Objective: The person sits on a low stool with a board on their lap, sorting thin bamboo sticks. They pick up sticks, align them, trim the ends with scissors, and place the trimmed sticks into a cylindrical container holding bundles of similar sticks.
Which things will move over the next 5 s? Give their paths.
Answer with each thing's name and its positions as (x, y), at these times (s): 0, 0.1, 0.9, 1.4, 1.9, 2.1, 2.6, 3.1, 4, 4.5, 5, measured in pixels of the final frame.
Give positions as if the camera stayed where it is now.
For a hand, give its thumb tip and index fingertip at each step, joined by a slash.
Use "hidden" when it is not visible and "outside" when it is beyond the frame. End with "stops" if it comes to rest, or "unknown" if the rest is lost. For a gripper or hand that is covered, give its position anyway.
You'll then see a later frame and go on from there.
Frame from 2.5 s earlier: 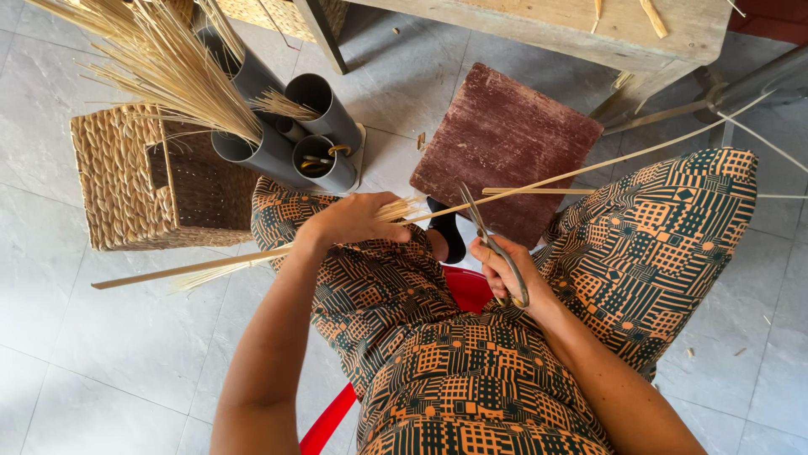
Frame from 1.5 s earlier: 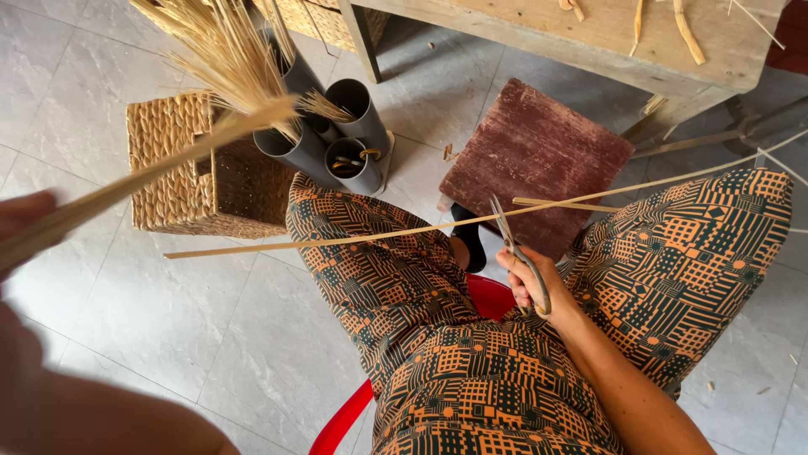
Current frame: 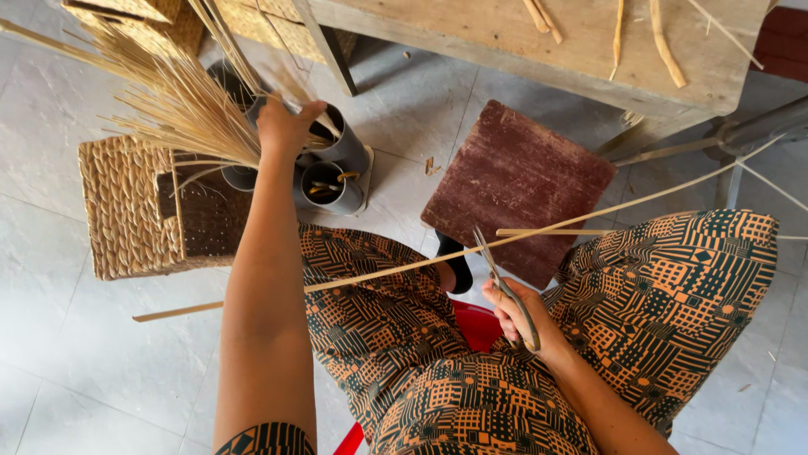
metal scissors: (499, 281) (500, 280) (495, 293) (491, 295) (487, 297) (490, 295) (490, 295) (492, 294) (528, 272) (634, 248) (598, 263)
bundle of thin bamboo sticks: (297, 95) (312, 59) stops
long bamboo strip: (492, 244) (492, 244) (490, 247) (511, 253) (510, 254) (512, 258) (503, 261) (501, 266) (789, 208) (769, 206) (773, 202)
short cut bamboo strips: hidden hidden hidden hidden hidden hidden hidden hidden (351, 364) (431, 228) (474, 235)
left hand: (331, 89)/(292, 91) (334, 121)/(304, 125) (473, 252)/(468, 249) (476, 266)/(472, 265) (471, 270)/(470, 269) (476, 272)/(472, 271) (476, 271)/(473, 274) (480, 275)/(475, 281) (497, 304)/(504, 263) (404, 279)/(416, 280) (444, 279)/(453, 268)
right hand: (488, 291)/(485, 293) (488, 291)/(485, 293) (477, 299)/(479, 295) (476, 304)/(486, 302) (475, 308)/(486, 304) (477, 304)/(485, 304) (478, 307)/(486, 302) (482, 304)/(487, 292) (503, 291)/(509, 270) (599, 244)/(619, 235) (582, 259)/(600, 257)

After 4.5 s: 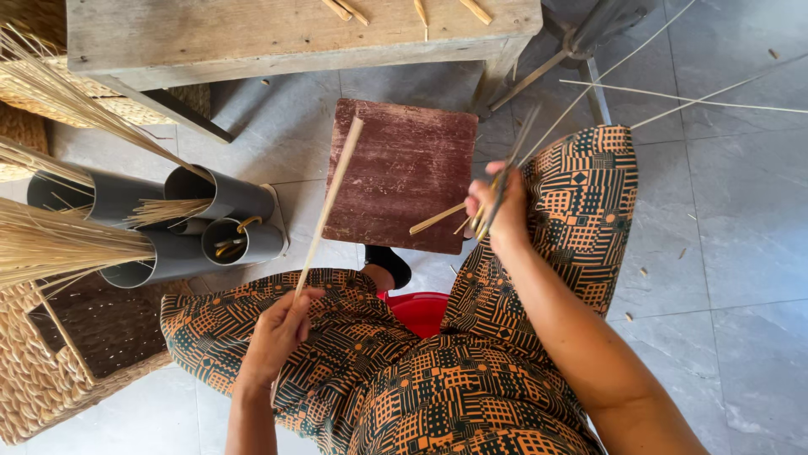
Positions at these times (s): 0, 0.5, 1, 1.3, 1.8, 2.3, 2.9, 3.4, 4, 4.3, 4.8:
metal scissors: (502, 179) (492, 203) (489, 229) (437, 260) (463, 249) (411, 233) (659, 289) (770, 96) (500, 28) (448, 57) (431, 56)
long bamboo strip: (581, 97) (595, 91) (574, 99) (517, 114) (417, 228) (354, 279) (488, 286) (579, 26) outside (392, 16) outside
short cut bamboo strips: (316, 240) (357, 230) (356, 226) (441, 196) (337, 260) (188, 396) (300, 306) (499, 139) (328, 117) (364, 121) (387, 111)
left hand: (309, 299)/(324, 295) (345, 283)/(352, 268) (352, 259)/(365, 249) (428, 223)/(438, 218) (300, 298)/(318, 273) outside/(129, 434) (244, 347)/(255, 324) (382, 215)/(388, 207) (374, 184)/(383, 173) (378, 186)/(390, 173) (386, 185)/(393, 178)
right hand: (473, 189)/(487, 173) (477, 205)/(492, 198) (458, 235)/(475, 216) (406, 283)/(415, 264) (437, 269)/(441, 250) (399, 249)/(394, 228) (596, 280)/(622, 243) outside outside outside/(357, 1) (380, 76)/(359, 13)

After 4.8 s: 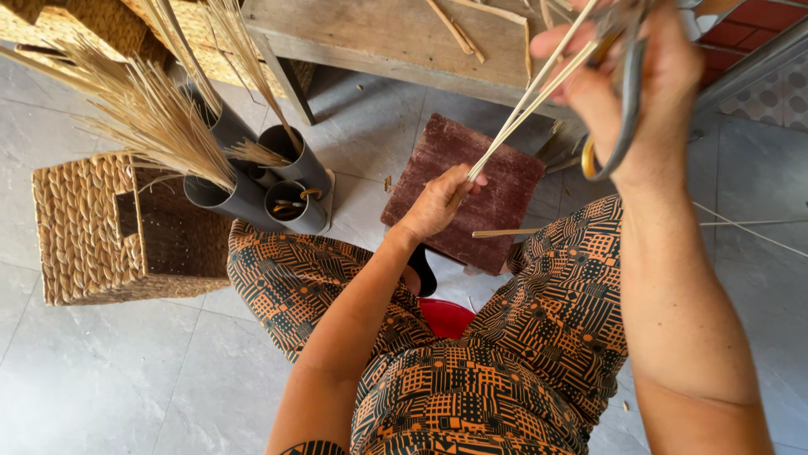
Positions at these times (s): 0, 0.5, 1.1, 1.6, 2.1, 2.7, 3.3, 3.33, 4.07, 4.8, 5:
metal scissors: (621, 63) (602, 71) (663, 188) (500, 257) (480, 262) (483, 294) (470, 285) (470, 285) (467, 296) stops
long bamboo strip: (568, 38) (616, 10) (719, 132) (618, 188) (568, 169) (552, 216) (541, 227) (541, 227) (538, 210) (541, 214) (528, 218)
short cut bamboo strips: (524, 114) (519, 131) (489, 229) (428, 289) (466, 226) (337, 300) (314, 318) (315, 318) (321, 349) (329, 354) (330, 353)
left hand: (472, 185)/(481, 181) (473, 197)/(479, 198) (408, 273)/(431, 247) (500, 248)/(507, 238) (465, 229)/(470, 236) (443, 255)/(448, 251) (441, 267)/(442, 257) (441, 268)/(442, 258) (437, 275)/(437, 269) (441, 285)/(438, 280) (442, 283)/(434, 275)
right hand: (572, 70)/(588, 23) (545, 101)/(568, 60) (565, 196)/(600, 160) (447, 271)/(460, 261) (456, 284)/(460, 257) (462, 325)/(468, 281) (458, 310)/(447, 280) (457, 309)/(447, 280) (448, 309)/(450, 306) (454, 313)/(458, 309) (452, 312)/(457, 311)

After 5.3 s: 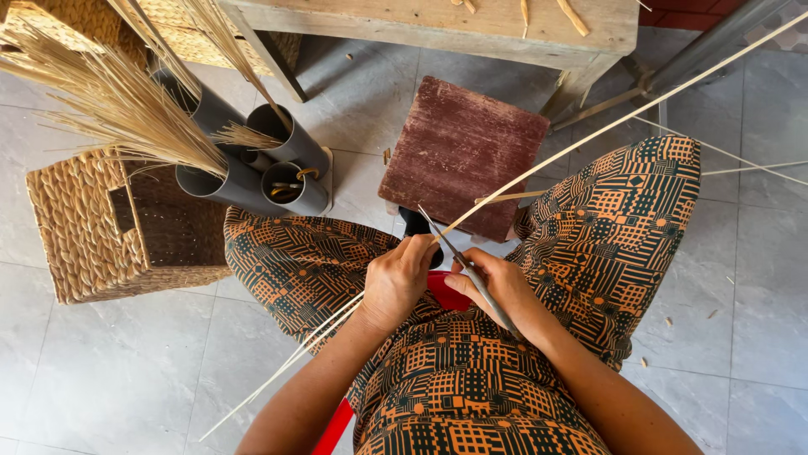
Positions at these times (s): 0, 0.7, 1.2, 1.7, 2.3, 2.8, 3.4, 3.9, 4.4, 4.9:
long bamboo strip: (530, 172) (538, 177) (539, 175) (538, 184) (539, 178) (542, 165) (540, 158) (544, 166) (544, 166) (551, 163)
short cut bamboo strips: (322, 331) (327, 339) (336, 336) (326, 347) (426, 250) (376, 337) (378, 340) (425, 240) (376, 345) (379, 342)
left hand: (433, 248)/(427, 245) (436, 250)/(428, 255) (436, 258)/(435, 256) (441, 256)/(433, 261) (440, 253)/(435, 267) (431, 247)/(437, 257) (433, 243)/(439, 256) (432, 245)/(431, 252) (438, 249)/(440, 260) (434, 245)/(440, 256)
right hand: (448, 281)/(458, 273) (444, 287)/(459, 269) (446, 289)/(459, 275) (450, 289)/(460, 274) (450, 285)/(460, 267) (449, 284)/(459, 265) (448, 282)/(458, 267) (449, 281)/(461, 265) (448, 277)/(454, 253) (449, 278)/(460, 259)

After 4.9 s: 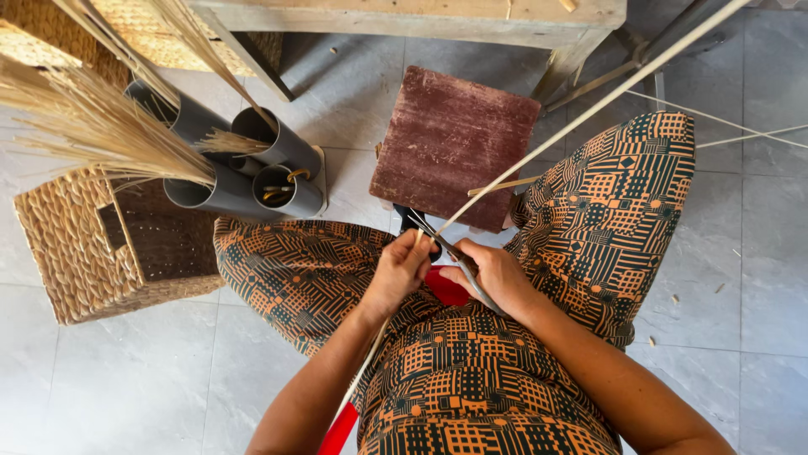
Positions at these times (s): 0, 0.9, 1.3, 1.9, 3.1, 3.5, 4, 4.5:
metal scissors: (457, 257) (465, 240) (437, 193) (446, 179) stops
long bamboo strip: (540, 149) (639, 148) (639, 148) (639, 148) (639, 148) (639, 148) (630, 147) (673, 109)
short cut bamboo strips: (376, 344) (364, 334) (382, 282) (403, 200) (417, 101) (421, 125) (424, 125) (435, 84)
left hand: (427, 241)/(433, 252) (414, 227)/(429, 231) (426, 178)/(444, 180) (435, 100)/(448, 101) (410, 161)/(412, 168) (406, 183)/(406, 187) (408, 179)/(408, 182) (418, 145)/(423, 140)
right hand: (444, 275)/(454, 254) (444, 255)/(447, 239) (442, 208)/(453, 186) (393, 238)/(381, 230) (548, 108)/(571, 111) (533, 112)/(564, 109) (560, 107)/(579, 108) (592, 100)/(596, 102)

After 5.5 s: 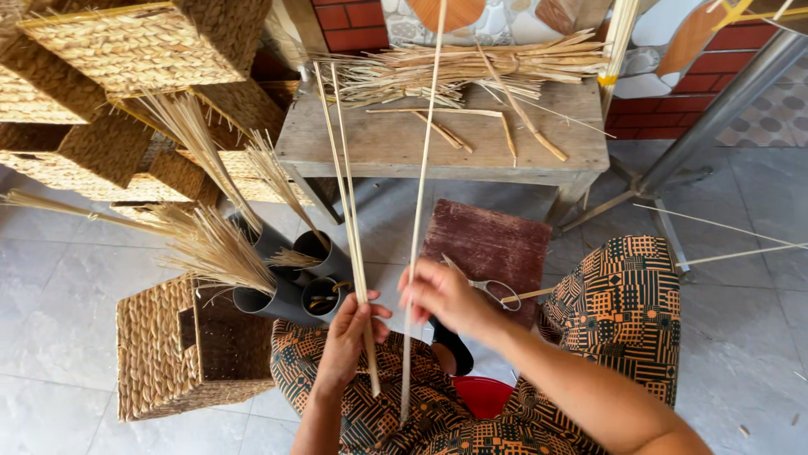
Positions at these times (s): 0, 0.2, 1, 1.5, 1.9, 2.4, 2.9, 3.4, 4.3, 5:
long bamboo strip: (425, 158) (449, 128) (427, 89) (424, 74) (435, 73) (456, 74) (459, 70) (463, 69) (478, 81) (491, 149)
short cut bamboo strips: (352, 234) (386, 192) (423, 192) (432, 183) (435, 188) (443, 182) (444, 180) (446, 180) (453, 181) (436, 206)
left hand: (365, 305)/(378, 295) (402, 278)/(411, 271) (444, 252)/(450, 244) (446, 256)/(455, 248) (448, 260)/(456, 251) (449, 261)/(459, 258) (450, 260)/(461, 259) (450, 259)/(460, 256) (451, 260)/(460, 256) (445, 274)/(454, 274)
right hand: (407, 290)/(404, 293) (434, 252)/(431, 255) (440, 236)/(439, 235) (434, 248)/(432, 234) (434, 247)/(433, 240) (437, 243)/(437, 238) (438, 243)/(437, 238) (438, 242)/(436, 238) (442, 242)/(439, 236) (468, 228)/(463, 227)

